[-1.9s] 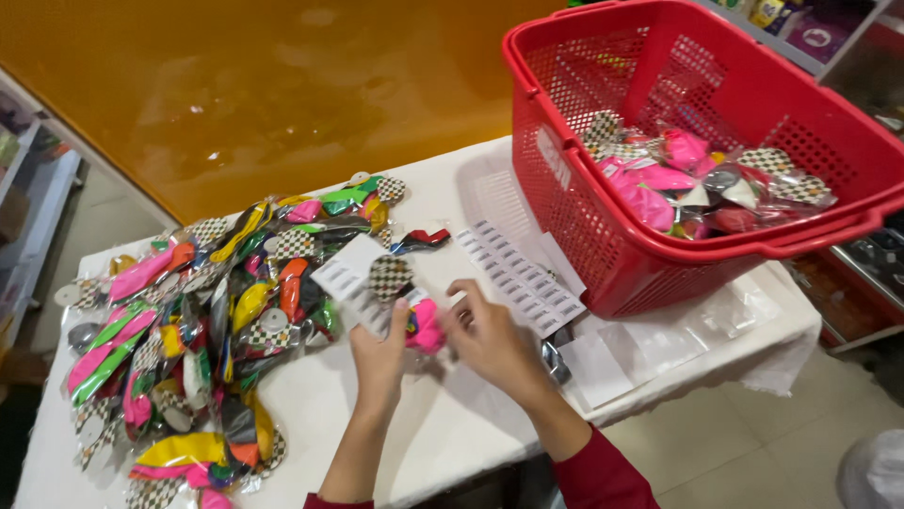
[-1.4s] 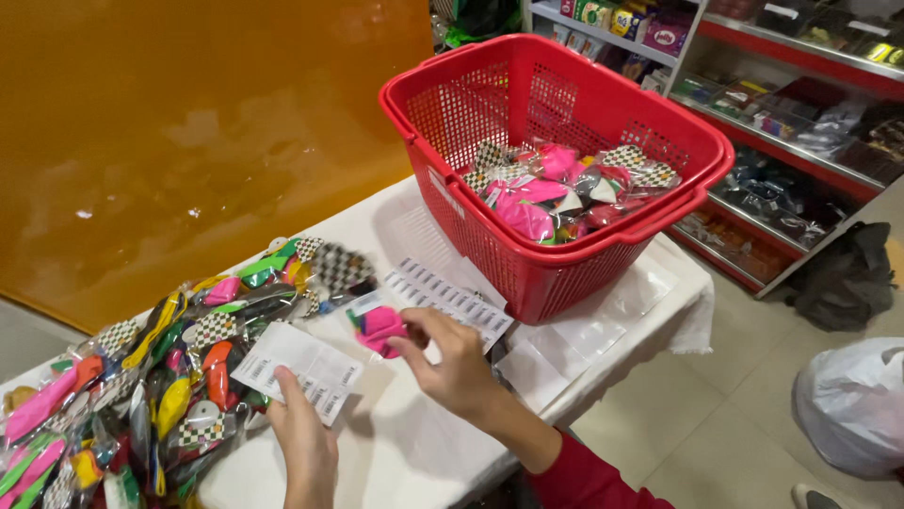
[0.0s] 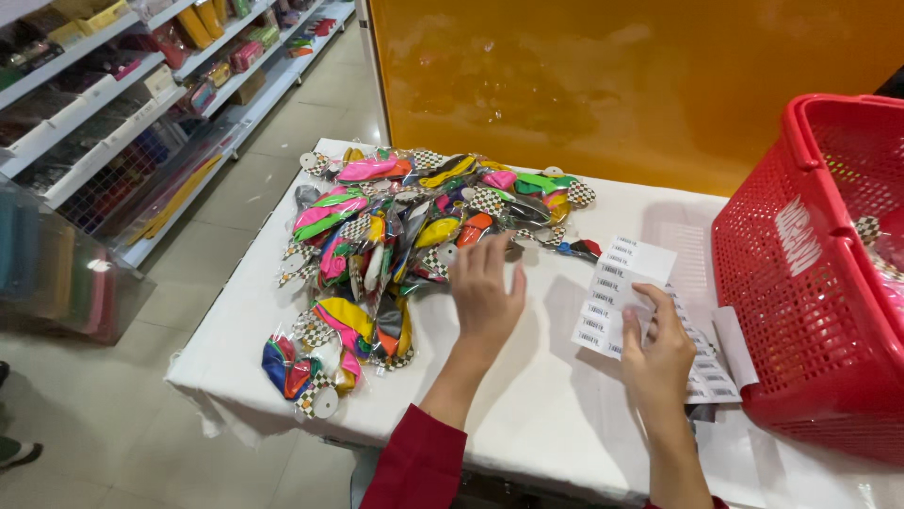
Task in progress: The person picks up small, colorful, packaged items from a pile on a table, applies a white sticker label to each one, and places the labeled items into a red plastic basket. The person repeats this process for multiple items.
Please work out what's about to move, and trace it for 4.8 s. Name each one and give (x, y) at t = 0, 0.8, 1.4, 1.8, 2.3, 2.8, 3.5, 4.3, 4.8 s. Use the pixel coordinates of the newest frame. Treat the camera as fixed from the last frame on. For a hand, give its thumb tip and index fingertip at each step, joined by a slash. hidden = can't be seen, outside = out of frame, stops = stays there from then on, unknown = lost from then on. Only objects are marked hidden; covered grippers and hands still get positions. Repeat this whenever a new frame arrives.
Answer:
blue and white balloon packet: (571, 247) (582, 247) (566, 331) (587, 279) (515, 263) (568, 362) (559, 353) (568, 312) (613, 282)
white barcode sticker sheet: (621, 294) (682, 281) (628, 299) (614, 346) (637, 301) (601, 299) (578, 298) (544, 276) (520, 263)
left hand: (515, 262)/(511, 232) (574, 264)/(583, 238) (582, 317)/(606, 282) (576, 261)/(571, 234) (518, 256)/(499, 226) (611, 306)/(607, 333) (600, 305)/(595, 303) (581, 271)/(550, 267) (565, 262)/(542, 257)
right hand: (627, 313)/(633, 289) (680, 307)/(694, 288) (660, 301)/(619, 294) (626, 306)/(608, 317) (648, 310)/(647, 284) (628, 309)/(624, 298) (613, 315)/(614, 309) (620, 318)/(638, 295) (659, 313)/(739, 291)

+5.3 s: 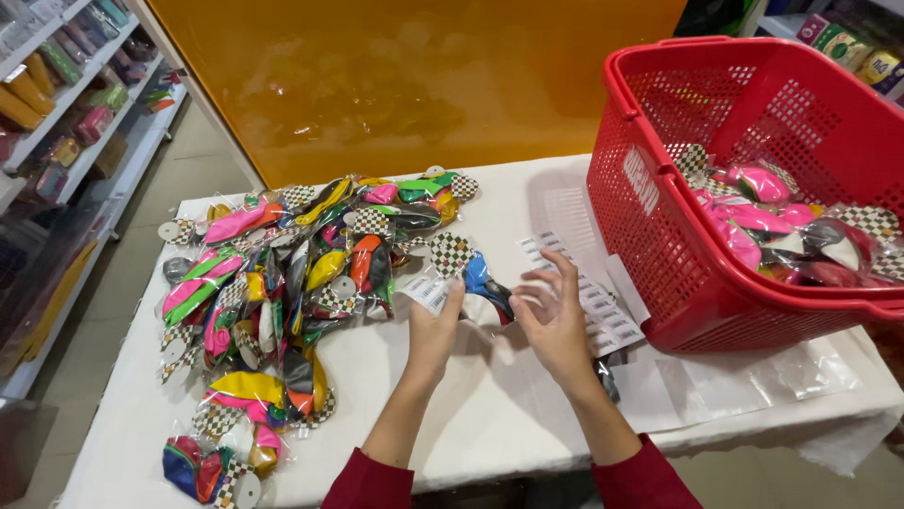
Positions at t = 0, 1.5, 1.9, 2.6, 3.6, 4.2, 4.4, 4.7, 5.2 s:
blue and white balloon packet: (476, 283) (503, 303) (476, 281) (902, 192) hidden hidden hidden hidden (805, 229)
blue, green and red balloon packet: (203, 472) (203, 472) (203, 472) (203, 472) (203, 472) (203, 472) (200, 468) outside (434, 321)
white barcode sticker sheet: (429, 293) (457, 291) (423, 281) (436, 284) (523, 275) (517, 280) (514, 281) (514, 285) (543, 282)
left hand: (461, 279)/(457, 283) (506, 292)/(485, 322) (459, 281)/(451, 278) (455, 284)/(470, 289) (495, 323)/(489, 316) outside/(198, 464) outside/(202, 482) outside (402, 314)/(383, 281)
right hand: (514, 299)/(547, 251) (508, 300)/(515, 286) (508, 320)/(508, 297) (875, 233)/(898, 227) (515, 273)/(515, 262) (514, 282)/(510, 284) (513, 286)/(507, 287) (514, 290)/(506, 289) (552, 269)/(542, 257)

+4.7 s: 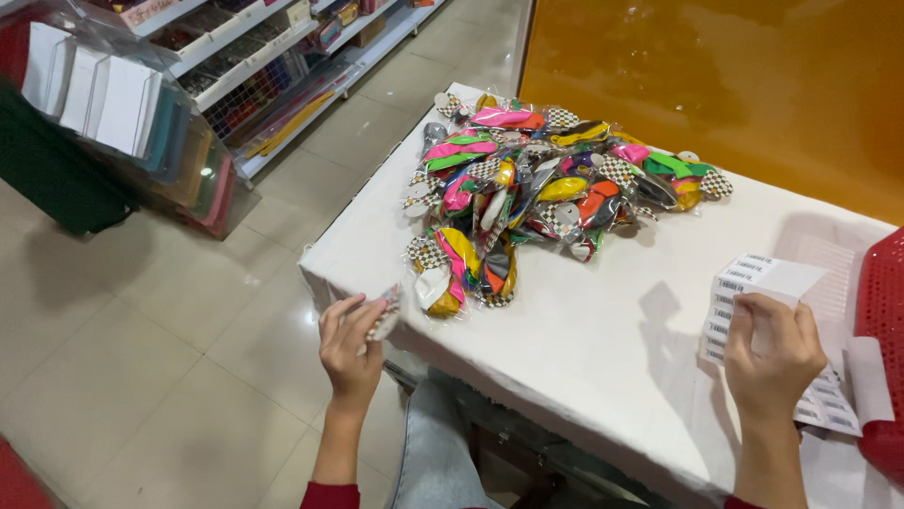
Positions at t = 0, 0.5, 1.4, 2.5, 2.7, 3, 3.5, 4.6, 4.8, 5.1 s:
blue, green and red balloon packet: (379, 317) (651, 287) (673, 318) (682, 319) (676, 327) (679, 327) (673, 328) (781, 280) (741, 272) (705, 276)
white barcode sticker sheet: (756, 301) (801, 314) (758, 308) (739, 291) (726, 286) (734, 284) (738, 280) (642, 226) (690, 267) (684, 294)
left hand: (374, 314)/(383, 304) (638, 264)/(643, 225) (687, 283)/(710, 294) (708, 280)/(711, 289) (699, 285)/(696, 307) (699, 291)/(692, 314) (689, 293)/(685, 316) (628, 235)/(630, 222) (672, 254)/(682, 241) (673, 263)/(675, 292)
right hand: (751, 306)/(745, 299) (823, 308)/(819, 291) (780, 323)/(787, 280) (728, 299)/(740, 287) (728, 300)/(727, 288) (729, 298)/(733, 292) (736, 301)/(733, 297) (779, 314)/outside (752, 316)/(886, 314) (731, 315)/(829, 289)

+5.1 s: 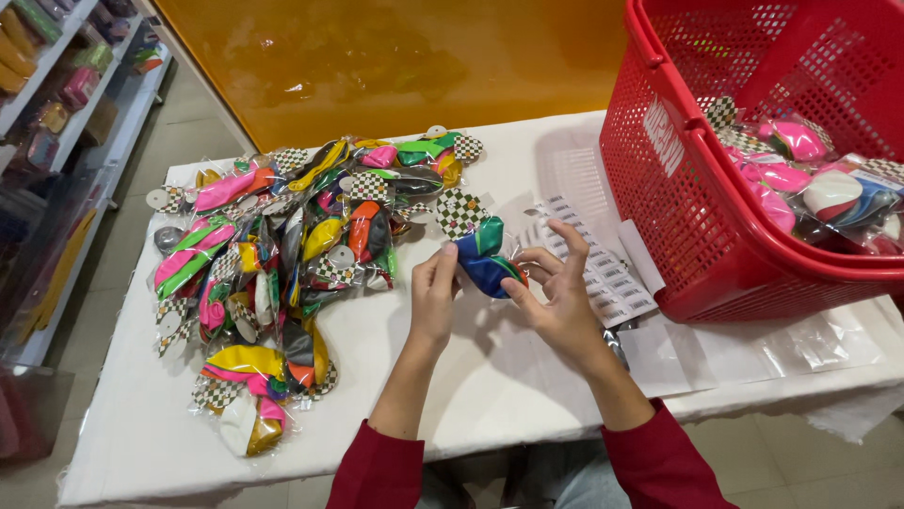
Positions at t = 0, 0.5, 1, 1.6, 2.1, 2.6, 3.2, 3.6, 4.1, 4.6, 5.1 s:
blue, green and red balloon packet: (480, 249) (505, 261) (507, 262) (507, 266) (496, 227) outside hidden hidden hidden hidden hidden
white and gold balloon packet: (246, 418) (246, 418) (246, 418) (246, 418) (246, 418) (246, 418) (246, 418) (246, 418) (246, 418) (238, 413) (119, 471)
white barcode sticker sheet: (473, 276) (492, 281) (567, 226) (563, 229) (463, 257) (468, 255) (485, 283) (489, 279) (510, 274) stops
left hand: (449, 253)/(466, 278) (483, 257)/(492, 292) (488, 263)/(498, 297) (498, 266)/(494, 296) (449, 248)/(462, 241) (454, 251)/(472, 238) (480, 282)/(493, 289) (486, 289)/(496, 302) (369, 355)/(380, 338) (226, 423)/(219, 439) (117, 496)/(73, 497)
right hand: (507, 283)/(558, 221) (518, 263)/(531, 259) (513, 263)/(528, 265) (534, 250)/(552, 258) (528, 267)/(538, 254) outside (505, 281)/(505, 246) (510, 280)/(512, 267) (537, 268)/(540, 269) stops

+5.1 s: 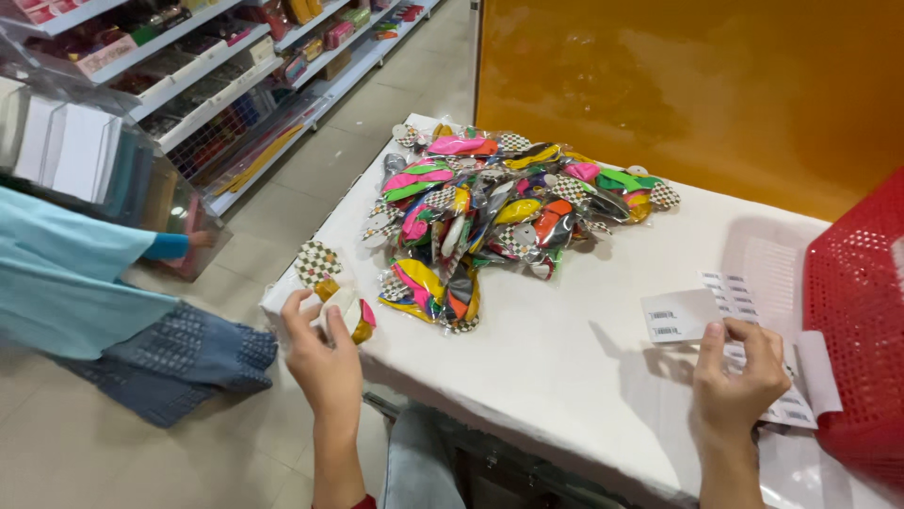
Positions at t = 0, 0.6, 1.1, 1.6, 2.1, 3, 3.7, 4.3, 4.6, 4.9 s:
white and gold balloon packet: (336, 297) (669, 299) (666, 327) (665, 326) (653, 335) (726, 360) (670, 339) (661, 336) (660, 339) (651, 313)
white barcode sticker sheet: (682, 317) (702, 343) (700, 325) (694, 320) (678, 324) (624, 267) hidden hidden hidden (636, 355)
left hand: (334, 311)/(315, 295) (665, 299)/(671, 318) (664, 311)/(654, 345) (664, 307)/(651, 344) (649, 296)/(654, 336) (602, 264)/(613, 267) (655, 323)/(650, 336) (651, 322)/(653, 331) (657, 328)/(655, 330) (651, 305)/(645, 307)
right hand: (718, 326)/(722, 327) (735, 327)/(730, 324) (686, 319)/(691, 314) (684, 319)/(689, 321) (734, 331)/(764, 317) (782, 351)/(893, 378) (745, 337)/(783, 329) (690, 328)/(698, 332) (689, 329)/(699, 328) (678, 338)/(699, 325)

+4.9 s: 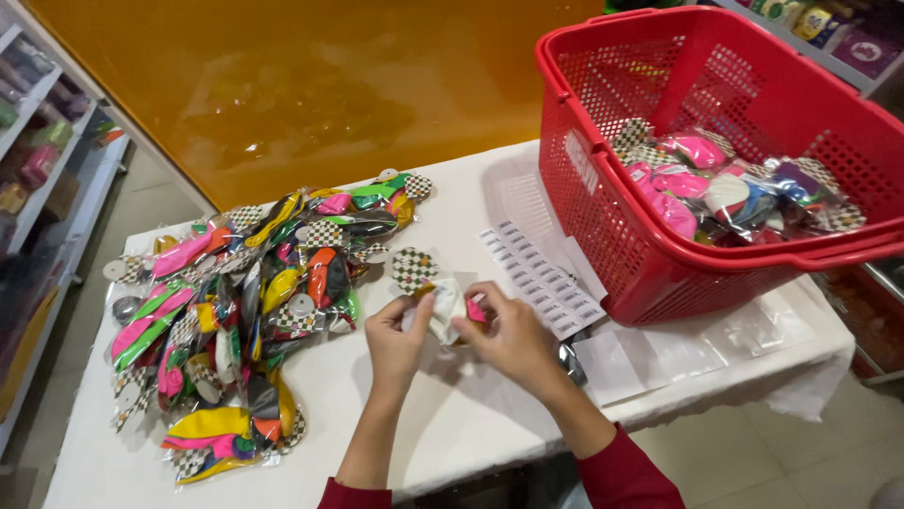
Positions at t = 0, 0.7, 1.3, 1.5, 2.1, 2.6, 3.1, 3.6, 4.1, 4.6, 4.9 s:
white and gold balloon packet: (444, 303) (759, 97) (640, 147) stops
yellow and pink balloon packet: (210, 428) (210, 428) (210, 428) (210, 428) (210, 428) (195, 444) (286, 371) (421, 376) (408, 306) (410, 325) (409, 324)
white barcode sticker sheet: (449, 351) (433, 294) (429, 329) (445, 351) (479, 314) (476, 327) (467, 342) (442, 330) (464, 285) (459, 317) (455, 322)
left hand: (434, 300)/(433, 303) (385, 288)/(417, 290) (420, 299)/(437, 317) (410, 299)/(427, 317) (205, 474)/(187, 459) (170, 459)/(176, 466) (231, 382)/(247, 402) (415, 330)/(431, 333) (409, 294)/(400, 293) (421, 312)/(422, 314) (423, 305)/(426, 310)
right hand: (459, 322)/(470, 298) (744, 148)/(771, 149) (449, 319)/(453, 268) (452, 316)/(450, 272) (485, 293)/(488, 264) (479, 298)/(478, 275) (464, 306)/(450, 306) (446, 361)/(437, 298) (456, 313)/(471, 263) (463, 309)/(454, 305) (459, 308)/(446, 298)

